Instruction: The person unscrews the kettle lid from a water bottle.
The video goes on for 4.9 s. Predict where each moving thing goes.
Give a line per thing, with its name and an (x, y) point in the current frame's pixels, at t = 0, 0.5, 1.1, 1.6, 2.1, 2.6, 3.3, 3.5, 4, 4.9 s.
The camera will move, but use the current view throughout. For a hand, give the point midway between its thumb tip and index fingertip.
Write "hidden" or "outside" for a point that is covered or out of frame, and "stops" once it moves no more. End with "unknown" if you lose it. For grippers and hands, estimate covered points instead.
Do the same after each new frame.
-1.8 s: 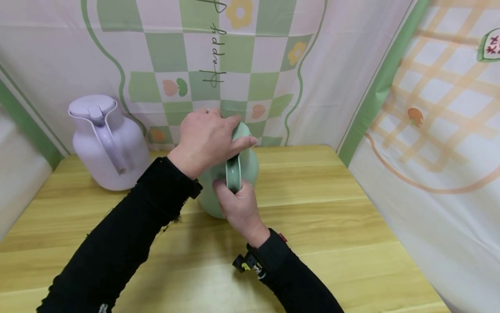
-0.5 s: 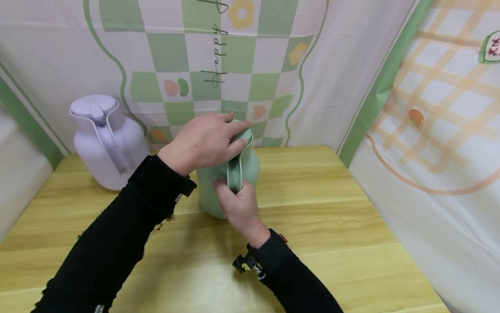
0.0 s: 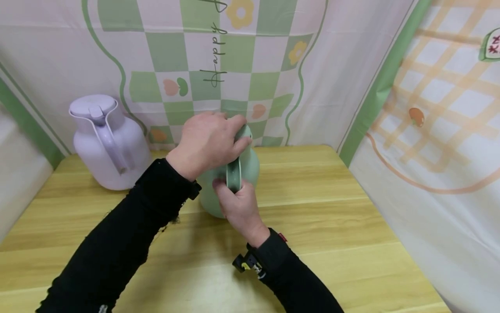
left hand: (253, 134) (251, 139) (257, 132) (255, 135) (249, 145) (246, 146) (254, 133) (261, 129) (261, 130) (258, 131)

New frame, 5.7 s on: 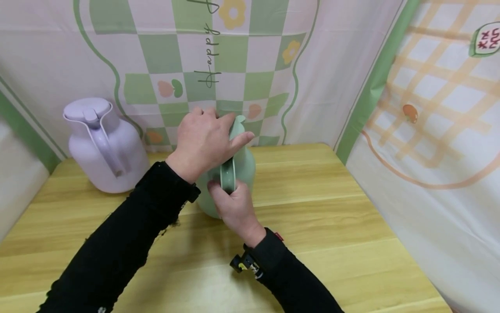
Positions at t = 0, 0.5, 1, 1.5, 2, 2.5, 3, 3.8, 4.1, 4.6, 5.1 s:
green and white kettle lid: (230, 131) (230, 130) (228, 130) (227, 130) (227, 130) (229, 133) (229, 132) (229, 132) (229, 130) (225, 117) (214, 105)
left hand: (252, 126) (244, 134) (240, 133) (231, 142) (231, 140) (252, 129) (252, 129) (253, 131) (253, 129) (249, 113) (228, 85)

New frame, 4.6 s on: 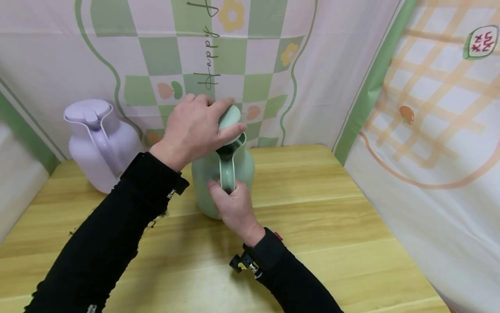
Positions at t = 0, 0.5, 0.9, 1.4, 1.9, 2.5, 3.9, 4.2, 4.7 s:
green thermos kettle: (223, 176) (223, 174) (223, 170) (227, 165) (236, 159) (245, 154) (259, 147) (261, 145) (263, 145)
green and white kettle lid: (224, 118) (213, 106) (187, 108) (175, 139) (190, 161) (202, 166) (217, 166) (219, 167) (223, 166)
left hand: (248, 115) (227, 86) (188, 91) (176, 126) (191, 151) (203, 158) (228, 171) (229, 171) (232, 172)
right hand: (227, 193) (227, 193) (230, 188) (239, 177) (252, 170) (260, 164) (276, 155) (278, 154) (280, 153)

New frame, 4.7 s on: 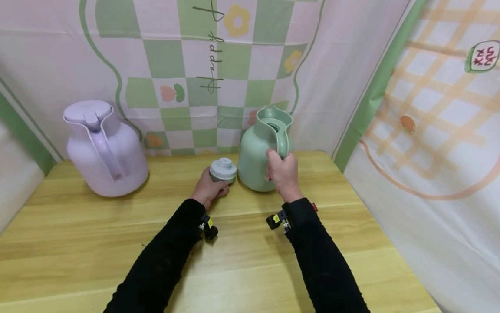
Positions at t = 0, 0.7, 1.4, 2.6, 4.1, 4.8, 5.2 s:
left hand: (232, 177) (233, 182) (235, 186) (223, 164) (210, 208) (201, 198) (167, 178)
right hand: (282, 159) (283, 159) (282, 159) (284, 157) (224, 206) (218, 201) (201, 184)

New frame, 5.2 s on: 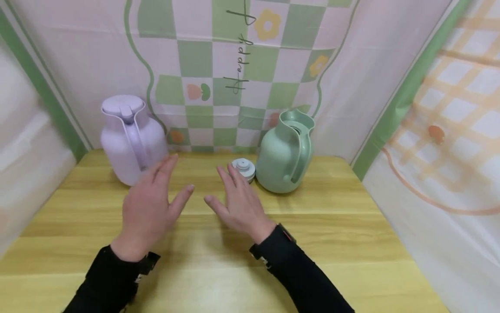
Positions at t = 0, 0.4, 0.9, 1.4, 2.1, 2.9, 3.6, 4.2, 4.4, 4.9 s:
purple thermos kettle: (133, 142) (133, 142) (133, 142) (133, 142) (132, 143) (138, 148) (140, 148) (145, 152) (149, 154) (159, 158)
left hand: (194, 172) (132, 143) (99, 135) (94, 135) (108, 133) (121, 136) (138, 148) (144, 150) (148, 152) (158, 159)
right hand: (224, 181) (205, 158) (185, 136) (179, 128) (170, 125) (173, 131) (170, 144) (172, 145) (176, 147) (187, 153)

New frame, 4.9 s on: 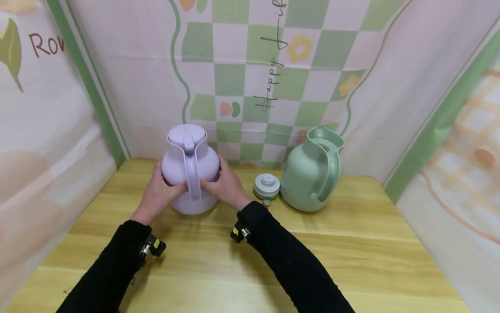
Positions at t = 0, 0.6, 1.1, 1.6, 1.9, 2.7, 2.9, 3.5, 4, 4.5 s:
purple thermos kettle: (191, 169) (203, 176) (213, 184) (228, 191) (235, 194) (247, 200) (249, 201) stops
left hand: (190, 169) (202, 176) (213, 183) (228, 189) (236, 193) (247, 199) (248, 201) (249, 201) (239, 195) (250, 160)
right hand: (216, 165) (228, 175) (239, 182) (254, 190) (261, 194) (275, 201) (276, 202) (278, 204) (277, 213) (253, 219)

